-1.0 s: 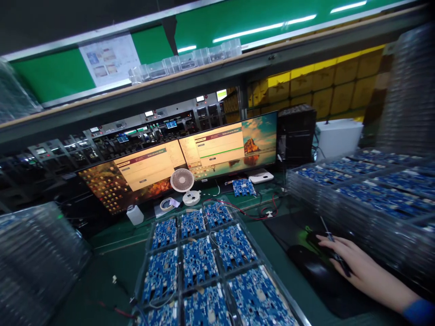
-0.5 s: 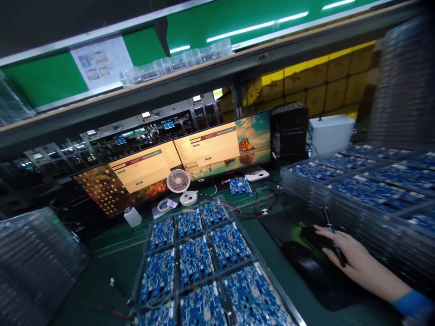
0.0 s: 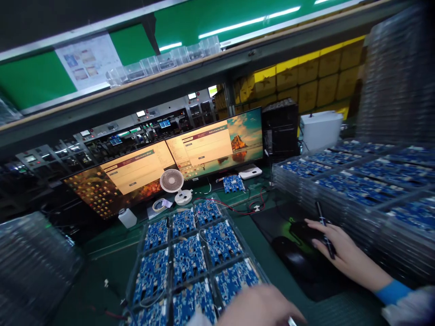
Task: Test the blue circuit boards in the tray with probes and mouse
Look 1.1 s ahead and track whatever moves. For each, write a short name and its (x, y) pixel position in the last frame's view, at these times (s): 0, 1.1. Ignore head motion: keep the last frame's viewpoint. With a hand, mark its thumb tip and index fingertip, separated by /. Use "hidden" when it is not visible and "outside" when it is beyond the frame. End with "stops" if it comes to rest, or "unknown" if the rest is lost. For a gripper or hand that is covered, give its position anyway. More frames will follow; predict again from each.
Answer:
left hand: (270, 289)/(283, 291) (211, 207)/(209, 210)

